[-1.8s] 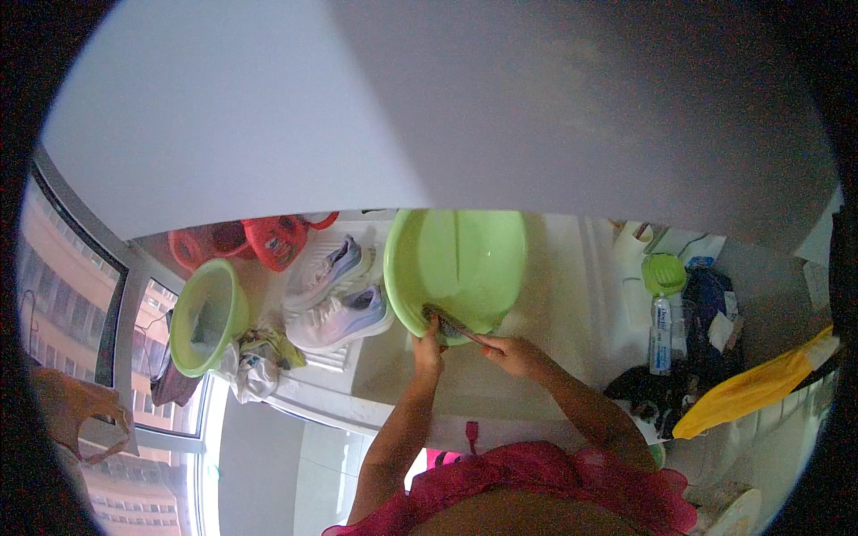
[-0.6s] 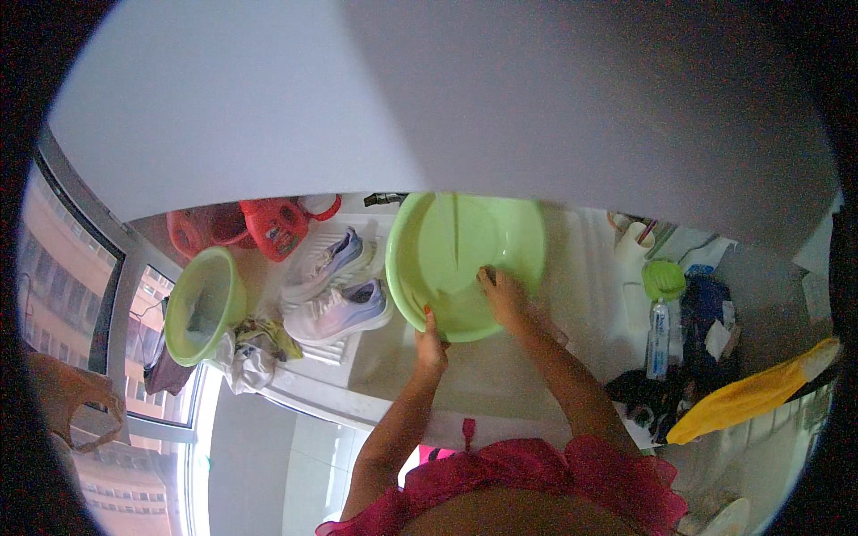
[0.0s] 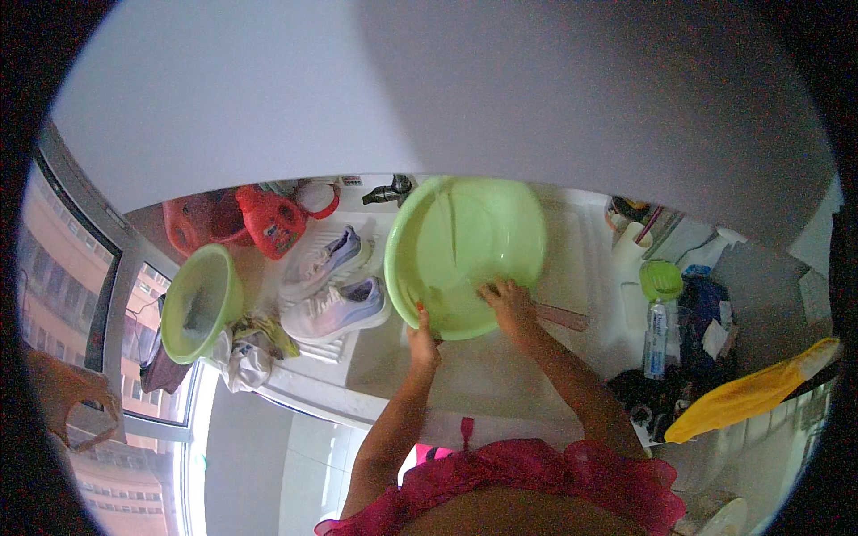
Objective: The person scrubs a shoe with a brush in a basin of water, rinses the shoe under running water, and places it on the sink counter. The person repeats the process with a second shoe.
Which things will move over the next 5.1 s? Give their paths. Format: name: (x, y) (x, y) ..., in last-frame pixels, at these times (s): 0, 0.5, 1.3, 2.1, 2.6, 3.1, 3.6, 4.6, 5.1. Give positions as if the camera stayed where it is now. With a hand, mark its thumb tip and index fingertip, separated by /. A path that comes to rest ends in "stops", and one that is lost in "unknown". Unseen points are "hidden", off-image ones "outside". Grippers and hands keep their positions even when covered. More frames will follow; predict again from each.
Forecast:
green plastic basin: (465, 255) (468, 255) (465, 266) (492, 282) (502, 287) (504, 286) (502, 291) (500, 288) (499, 296)
long-handled pink scrub brush: (539, 310) (535, 329) (521, 333) (544, 325) (464, 289) (488, 272) (508, 257) (529, 234) (561, 228)
left hand: (421, 307)/(424, 302) (422, 308)/(427, 304) (445, 325)/(456, 325) (458, 337)/(458, 336) (462, 340)/(461, 342) (465, 338)/(463, 340) (458, 339)/(458, 339) (455, 334)/(453, 327) (454, 333)/(455, 335)
right hand: (491, 303)/(487, 285) (496, 325)/(478, 306) (476, 338)/(456, 326) (510, 310)/(507, 295) (441, 281)/(436, 254) (507, 228)/(507, 209) (475, 277)/(460, 269) (499, 241)/(491, 240) (529, 246)/(513, 237)

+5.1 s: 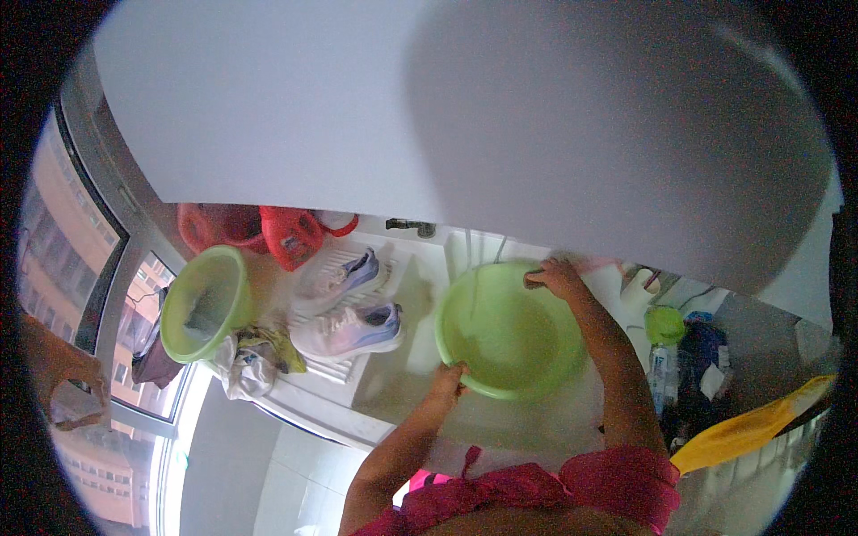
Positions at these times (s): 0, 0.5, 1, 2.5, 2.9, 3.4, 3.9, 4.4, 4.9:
green plastic basin: (511, 331) (518, 329) (517, 315) (499, 289) (476, 301) (473, 314) (469, 315) (470, 319) (484, 345)
long-handled pink scrub brush: (576, 269) (578, 276) (560, 260) (586, 282) (554, 295) (542, 316) (488, 383) (531, 324) (532, 313)
left hand: (464, 362)/(464, 364) (467, 368)/(468, 375) (486, 364)/(489, 364) (441, 321)/(431, 318) (431, 330)/(417, 320) (437, 352)/(427, 339) (439, 352)/(430, 347) (455, 354)/(443, 344) (450, 361)/(434, 339)
right hand: (544, 284)/(529, 274) (569, 288)/(560, 248) (561, 279)/(560, 228) (578, 290)/(597, 253) (540, 309)/(555, 270) (501, 322)/(502, 290) (460, 391)/(444, 372) (498, 326)/(486, 305) (514, 319)/(521, 290)

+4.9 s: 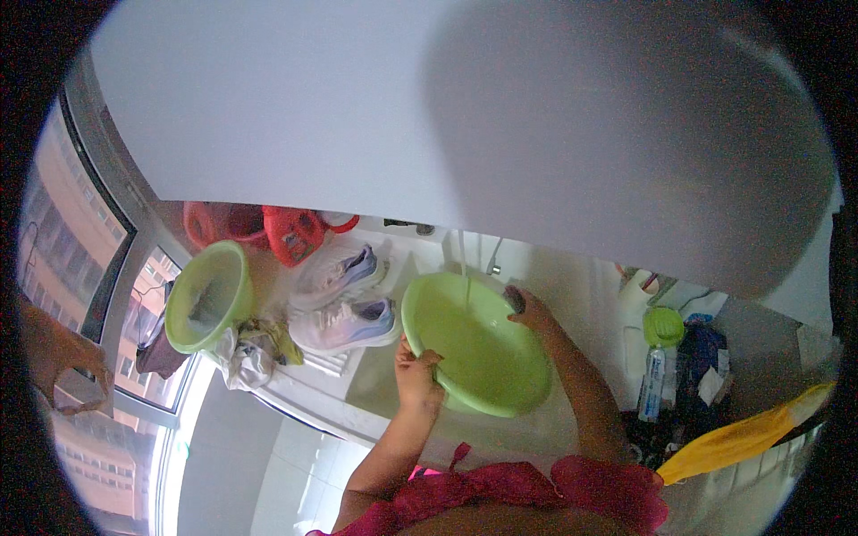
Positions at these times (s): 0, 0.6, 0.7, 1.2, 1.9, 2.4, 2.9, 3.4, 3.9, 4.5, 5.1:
green plastic basin: (476, 343) (481, 367) (485, 355) (488, 349) (482, 338) (478, 339) (480, 341) (471, 340) (478, 341) stops
long-handled pink scrub brush: (527, 312) (507, 342) (511, 342) (532, 338) (558, 332) (571, 290) (577, 234) (558, 211) stops
white and lavender sneaker: (345, 324) (345, 324) (345, 324) (345, 324) (345, 324) (345, 324) (345, 324) (345, 324) (345, 324) (345, 324) (380, 324)
left hand: (438, 358)/(424, 336) (434, 323)/(425, 316) (444, 309)/(437, 301) (452, 295)/(447, 292) (434, 369)/(430, 361) (423, 358)/(430, 359) (430, 355)/(439, 354) (432, 356)/(437, 352) (437, 356)/(444, 353) (393, 343)/(392, 339) (407, 341)/(405, 335)
right hand: (509, 318)/(517, 289) (513, 366)/(511, 348) (514, 368)/(513, 350) (517, 352)/(520, 332) (538, 318)/(550, 300) (551, 267)/(561, 252) (550, 230)/(546, 204) (539, 217)/(530, 196) (537, 216)/(531, 197) (433, 326)/(423, 306) (424, 342)/(430, 326)

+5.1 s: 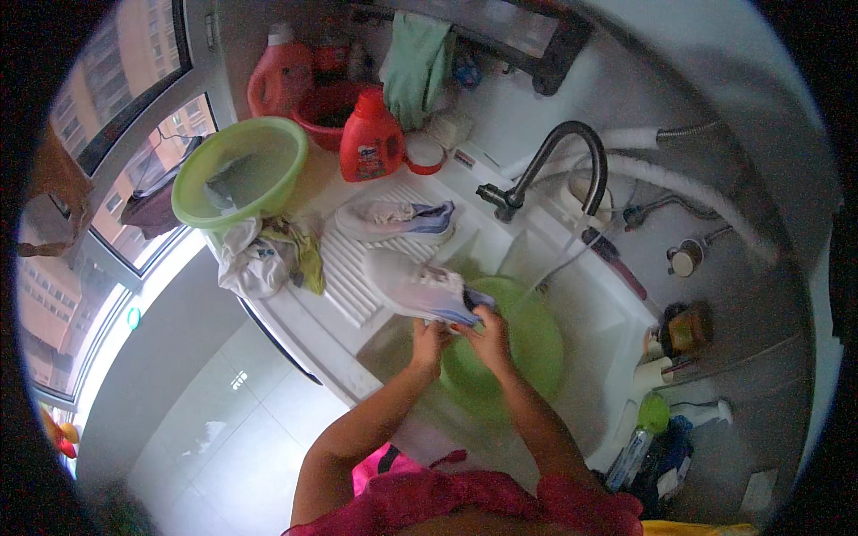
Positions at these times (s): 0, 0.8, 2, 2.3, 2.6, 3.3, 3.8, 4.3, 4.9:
white and lavender sneaker: (429, 291) (506, 330) (519, 349) (535, 359) stops
white and lavender sneaker: (394, 220) (394, 220) (451, 241) (493, 270) (501, 282) (507, 283) (516, 285) (529, 287) (528, 292)
left hand: (440, 318)/(438, 309) (457, 332)/(458, 328) (488, 288)/(499, 258) (508, 317)/(528, 292) (504, 330)/(520, 325) (485, 284)/(492, 283) (501, 283)/(514, 282) (504, 285)/(513, 287) (510, 298)/(514, 301)
right hand: (458, 327)/(471, 313) (514, 358)/(526, 351) (514, 329)/(518, 317) (544, 305)/(513, 302) (526, 311)/(505, 306) (526, 321)/(531, 310) (525, 325)/(525, 316) (532, 304)/(540, 289) (543, 261)/(554, 268)

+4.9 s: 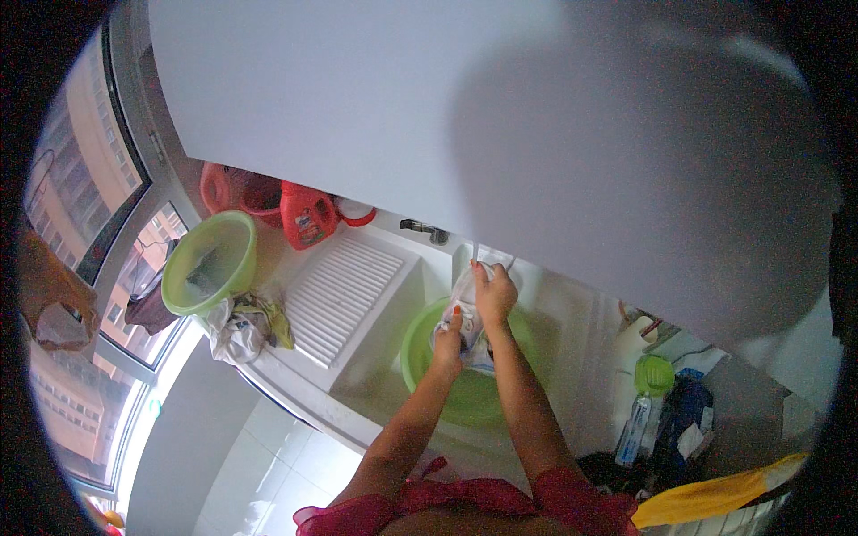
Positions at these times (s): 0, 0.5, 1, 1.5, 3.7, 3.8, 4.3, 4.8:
white and lavender sneaker: (472, 300) (468, 304) (464, 301) (465, 301) (467, 280) (470, 281) (468, 291) (466, 294)
left hand: (456, 310)/(466, 313) (460, 315)/(468, 317) (442, 312)/(456, 315) (452, 299)/(469, 297) (473, 295)/(463, 298) (474, 295)/(463, 300) (454, 305)/(444, 300) (463, 293)/(469, 294)
right hand: (476, 268)/(491, 271) (472, 271)/(489, 264) (472, 304)/(473, 296) (475, 317)/(475, 314) (500, 298)/(483, 296) (501, 299)/(483, 296) (508, 308)/(482, 308) (493, 312)/(465, 317)

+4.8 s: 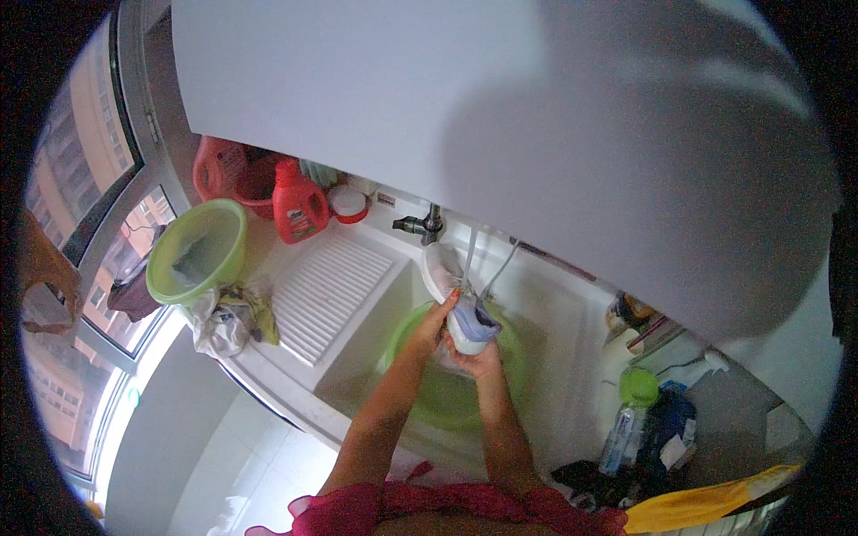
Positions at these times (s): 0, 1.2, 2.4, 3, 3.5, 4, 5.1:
white and lavender sneaker: (459, 297) (466, 292) (449, 314) (481, 298) (495, 297) (483, 294) (462, 303)
left hand: (456, 297)/(461, 298) (470, 326)/(464, 305) (452, 303)/(462, 311) (469, 309)/(452, 305) (453, 298)/(449, 298) (443, 301)/(450, 313) (447, 310)/(440, 315)
right hand: (484, 317)/(456, 321) (486, 303)/(487, 293) (462, 276)/(467, 268) (513, 272)/(511, 276) (539, 282)/(534, 281) (491, 291)/(504, 285) (479, 279)/(485, 286)

